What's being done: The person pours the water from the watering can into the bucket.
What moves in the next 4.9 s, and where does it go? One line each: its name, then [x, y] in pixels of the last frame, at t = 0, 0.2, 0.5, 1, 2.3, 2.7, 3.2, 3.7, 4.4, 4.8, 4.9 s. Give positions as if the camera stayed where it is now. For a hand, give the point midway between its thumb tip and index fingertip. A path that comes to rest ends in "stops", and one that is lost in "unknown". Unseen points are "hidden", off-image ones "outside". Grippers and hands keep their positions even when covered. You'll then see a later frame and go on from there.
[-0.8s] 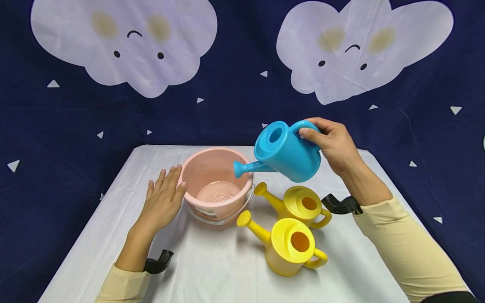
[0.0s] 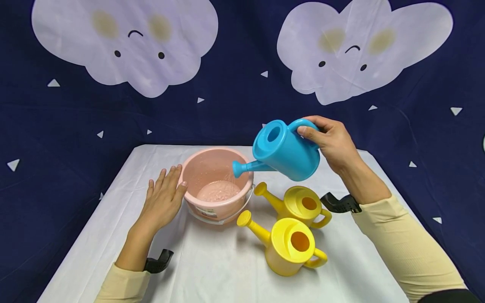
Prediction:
right hand: [298, 125] [298, 125] [297, 124] [298, 124] [295, 123] [293, 122] [292, 122] [292, 121] [290, 121] stops

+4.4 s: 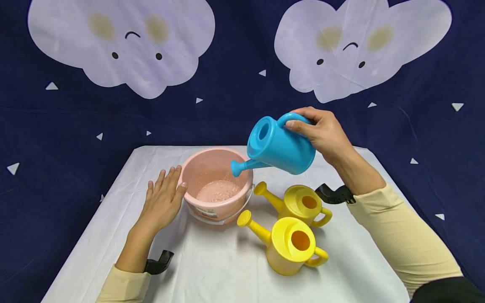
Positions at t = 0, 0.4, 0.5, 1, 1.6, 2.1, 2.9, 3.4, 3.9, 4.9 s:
blue watering can: [282, 146] [281, 146] [281, 146] [280, 146] [279, 146] [279, 145] [276, 144] [274, 143] [272, 143] [268, 144]
right hand: [287, 120] [286, 120] [285, 120] [283, 120] [281, 119] [280, 117] [276, 117] [273, 116] [270, 117] [261, 117]

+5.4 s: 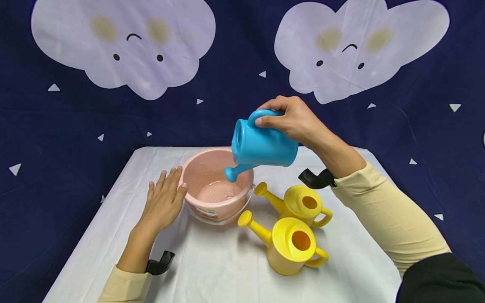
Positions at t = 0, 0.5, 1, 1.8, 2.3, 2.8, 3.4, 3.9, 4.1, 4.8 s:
blue watering can: [265, 144] [262, 143] [260, 143] [255, 142] [253, 143] [251, 144] [252, 142] [258, 141] [261, 140] [266, 135]
right hand: [256, 118] [252, 118] [246, 118] [238, 119] [234, 119] [231, 120] [237, 118] [246, 116] [249, 115] [261, 108]

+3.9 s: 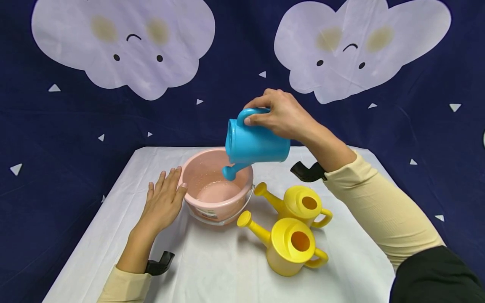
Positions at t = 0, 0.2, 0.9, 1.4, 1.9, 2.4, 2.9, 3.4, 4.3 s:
blue watering can: [258, 141] [260, 141] [265, 135] [268, 133] [271, 135] [275, 136] [279, 135] [281, 135] [290, 138]
right hand: [245, 116] [248, 115] [260, 108] [270, 105] [276, 106] [283, 108] [292, 107] [299, 110] [314, 120]

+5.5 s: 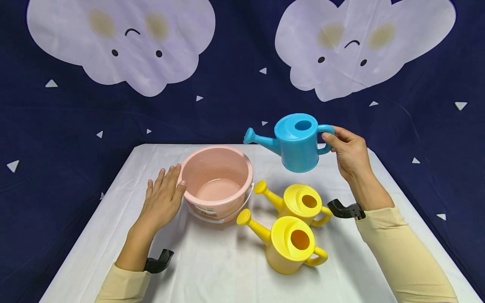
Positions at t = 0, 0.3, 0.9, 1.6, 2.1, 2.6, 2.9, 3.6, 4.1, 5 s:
blue watering can: [297, 142] [299, 145] [301, 152] [299, 159] [297, 164] [297, 166] [296, 169] [294, 172] [294, 173] [291, 176]
right hand: [323, 131] [326, 133] [327, 144] [324, 153] [322, 160] [321, 165] [319, 169] [317, 174] [316, 176] [313, 182]

